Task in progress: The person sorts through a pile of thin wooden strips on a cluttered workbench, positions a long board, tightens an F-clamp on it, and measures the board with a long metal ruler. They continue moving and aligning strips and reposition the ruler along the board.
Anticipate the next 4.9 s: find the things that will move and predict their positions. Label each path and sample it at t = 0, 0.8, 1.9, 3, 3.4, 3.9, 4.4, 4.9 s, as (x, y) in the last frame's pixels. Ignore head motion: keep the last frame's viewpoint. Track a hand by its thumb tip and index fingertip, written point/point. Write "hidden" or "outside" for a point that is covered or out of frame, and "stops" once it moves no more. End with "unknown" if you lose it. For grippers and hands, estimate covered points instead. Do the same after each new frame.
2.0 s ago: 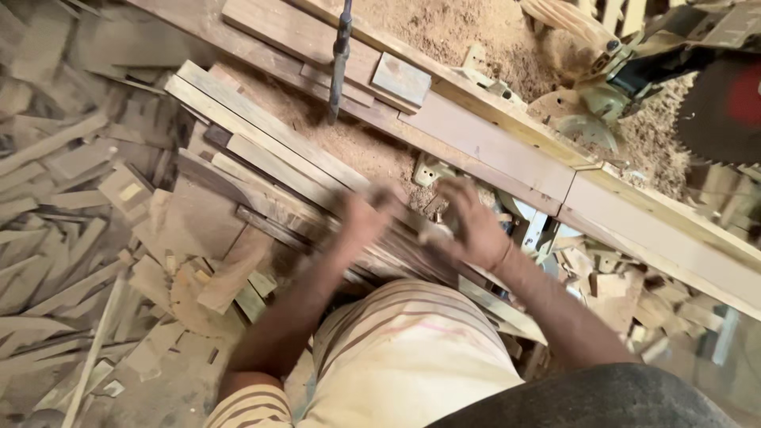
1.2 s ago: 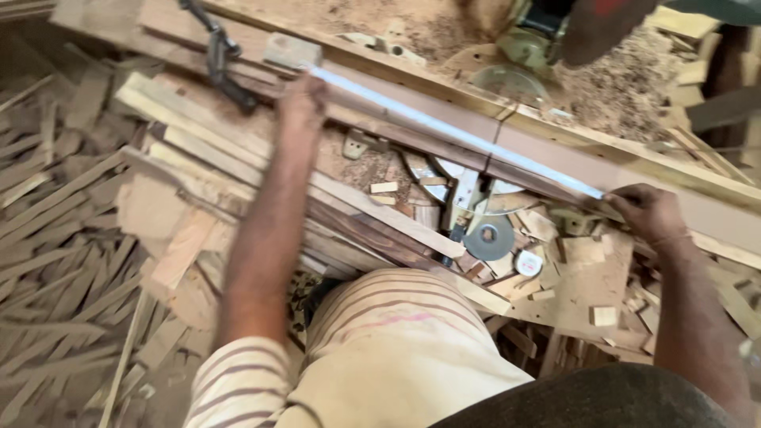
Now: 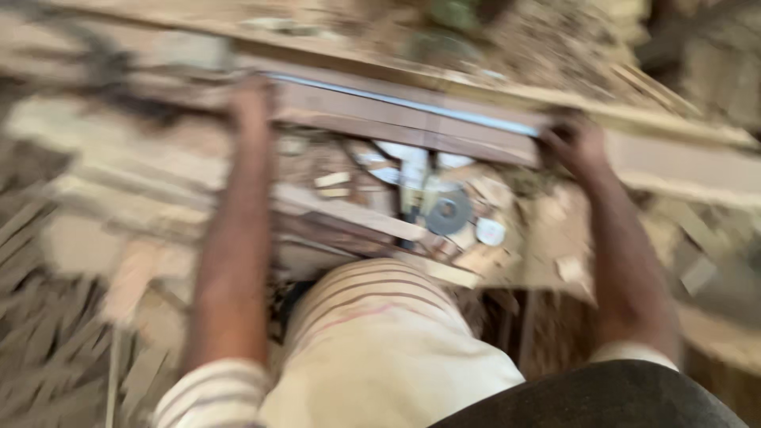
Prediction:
dark metal screw clamp: (109, 81) (109, 81) (109, 81) (109, 81) (109, 81) (100, 46) (101, 53) (116, 51)
short board with grey stop block: (137, 50) (137, 50) (121, 45) (112, 42) (101, 35) (34, 33) (34, 33) (111, 42)
left hand: (258, 63)/(262, 62) (41, 51)/(35, 55) (78, 35)/(93, 65) (15, 13)/outside (42, 12)/outside (116, 84)/(108, 74) (111, 70)/(119, 83) (103, 66)/(111, 79)
right hand: (538, 134)/(544, 128) (263, 103)/(281, 94) (203, 61)/(225, 75) (217, 81)/(234, 50) outside outside (46, 13)/outside (215, 81)/(218, 43)

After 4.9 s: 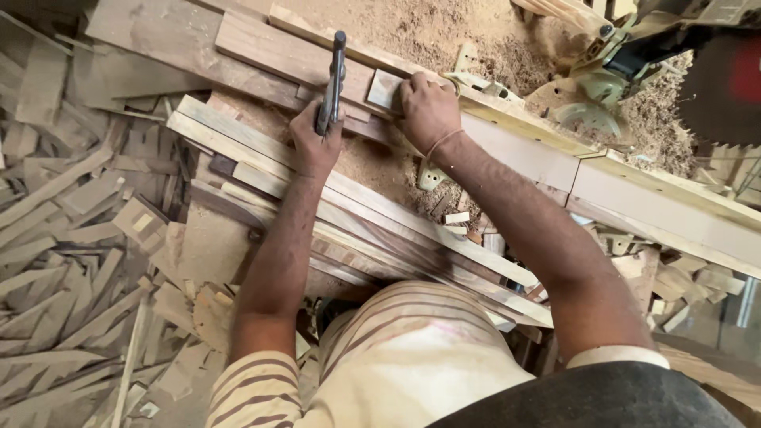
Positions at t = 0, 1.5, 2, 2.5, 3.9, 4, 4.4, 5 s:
dark metal screw clamp: (334, 86) (341, 111) (347, 93) (345, 94) (340, 108) (341, 109) (350, 91) (335, 113)
left hand: (343, 107)/(332, 114) (356, 108)/(350, 118) (357, 107)/(345, 124) (354, 107)/(346, 123) (353, 104)/(345, 120) (352, 104)/(345, 117) (353, 106)/(343, 124) (345, 141)/(313, 127)
right hand: (400, 122)/(413, 88) (317, 58)/(340, 35) unknown

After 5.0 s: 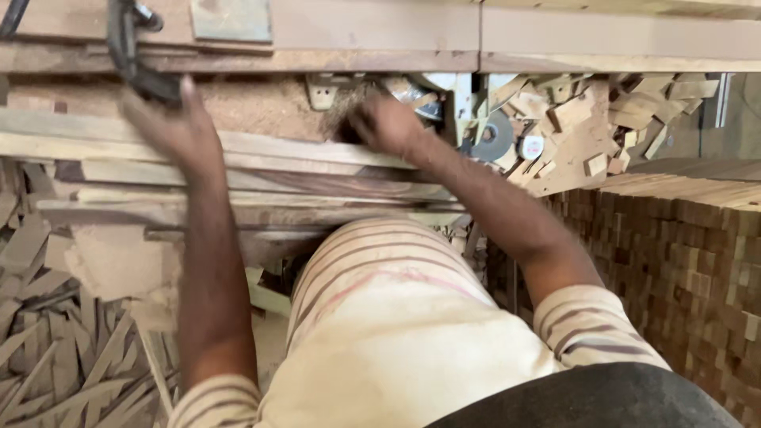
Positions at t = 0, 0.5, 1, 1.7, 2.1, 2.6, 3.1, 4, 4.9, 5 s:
green tape measure with metal blade: hidden hidden hidden (443, 40) (415, 31) (413, 29) (411, 29) (502, 125) (482, 139) (482, 139)
dark metal screw clamp: (126, 50) (158, 53) stops
wooden strip with dark streak and pale ends: (244, 181) (244, 181) (244, 181) (244, 181) (244, 181) (244, 181) (244, 181) (244, 181) (244, 181) (302, 162)
left hand: (190, 84)/(141, 80) (373, 156)/(368, 146) (440, 146)/(438, 132) (306, 20)/(305, 18) (282, 16)/(274, 3) (279, 29)/(276, 13) (277, 32)/(276, 16) (385, 122)/(379, 115) (382, 156)/(354, 119) (386, 151)/(355, 108)
right hand: (350, 119)/(357, 115) (392, 168)/(393, 124) (444, 172)/(446, 135) (548, 52)/(549, 43) (536, 40)/(540, 36) (533, 34)/(538, 31) (535, 32)/(541, 30) (500, 120)/(502, 109) (471, 171)/(460, 161) (471, 174)/(463, 162)

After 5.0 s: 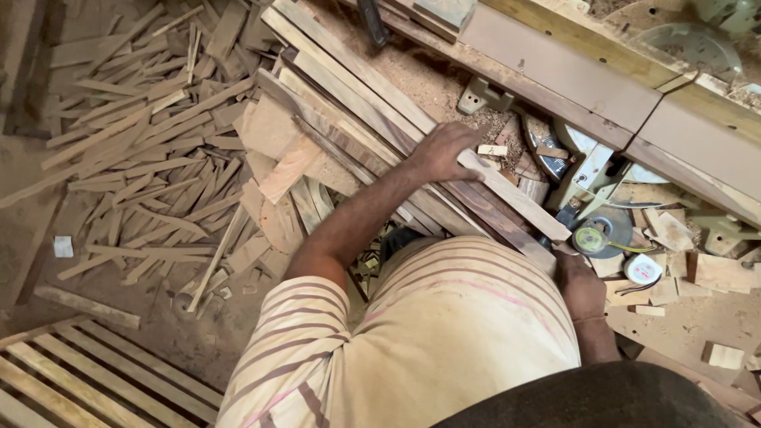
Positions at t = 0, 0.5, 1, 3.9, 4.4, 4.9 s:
wooden strip with dark streak and pale ends: (414, 147) (482, 176) (671, 218) hidden hidden (699, 169)
left hand: (485, 180)/(485, 132) (469, 177)/(476, 142) (609, 200)/(621, 156) outside outside outside
right hand: (556, 266)/(556, 250) (654, 322)/(683, 307) outside unknown

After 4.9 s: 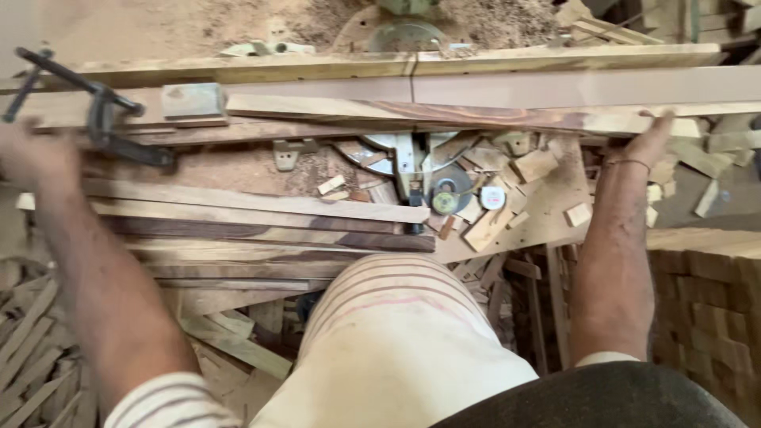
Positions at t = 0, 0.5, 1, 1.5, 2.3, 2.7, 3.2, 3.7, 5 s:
green tape measure with metal blade: (444, 202) (444, 202) (444, 202) (444, 202) (420, 195) (403, 151) (382, 93) (361, 88) (359, 132)
wooden strip with dark streak and pale ends: (464, 115) (426, 98) (423, 103) (415, 118) (358, 189) (366, 170) (411, 193) (409, 209) (427, 234)
left hand: (51, 122)/(37, 108) (355, 112)/(341, 87) unknown
right hand: (684, 96)/(648, 90) (607, 68)/(589, 84) (598, 71)/(584, 89) (464, 191)/(471, 172) (399, 198)/(400, 164) (457, 149)/(453, 138) (519, 97)/(522, 91) (496, 86)/(501, 80) (465, 201)/(466, 206)

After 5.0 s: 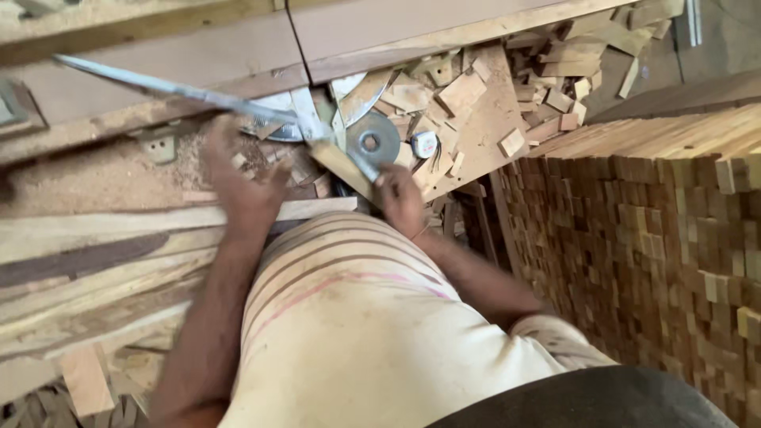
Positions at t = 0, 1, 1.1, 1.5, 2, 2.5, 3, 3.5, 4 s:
green tape measure with metal blade: (238, 105) (259, 105) (235, 110) (423, 135) hidden hidden hidden hidden hidden
wooden strip with dark streak and pale ends: (354, 178) (354, 178) (354, 178) (346, 169) (212, 191) (108, 243) stops
left hand: (284, 164)/(216, 120) (359, 175)/(347, 158) (363, 177)/(354, 161) (265, 122)/(262, 114) outside outside outside outside outside
right hand: (389, 161)/(392, 164) (377, 185)/(379, 186) (386, 180)/(386, 182) (432, 147)/(433, 148) (379, 156)/(382, 142) (205, 164)/(211, 151) (190, 175)/(199, 161) (197, 179)/(205, 165) (179, 188)/(193, 175)

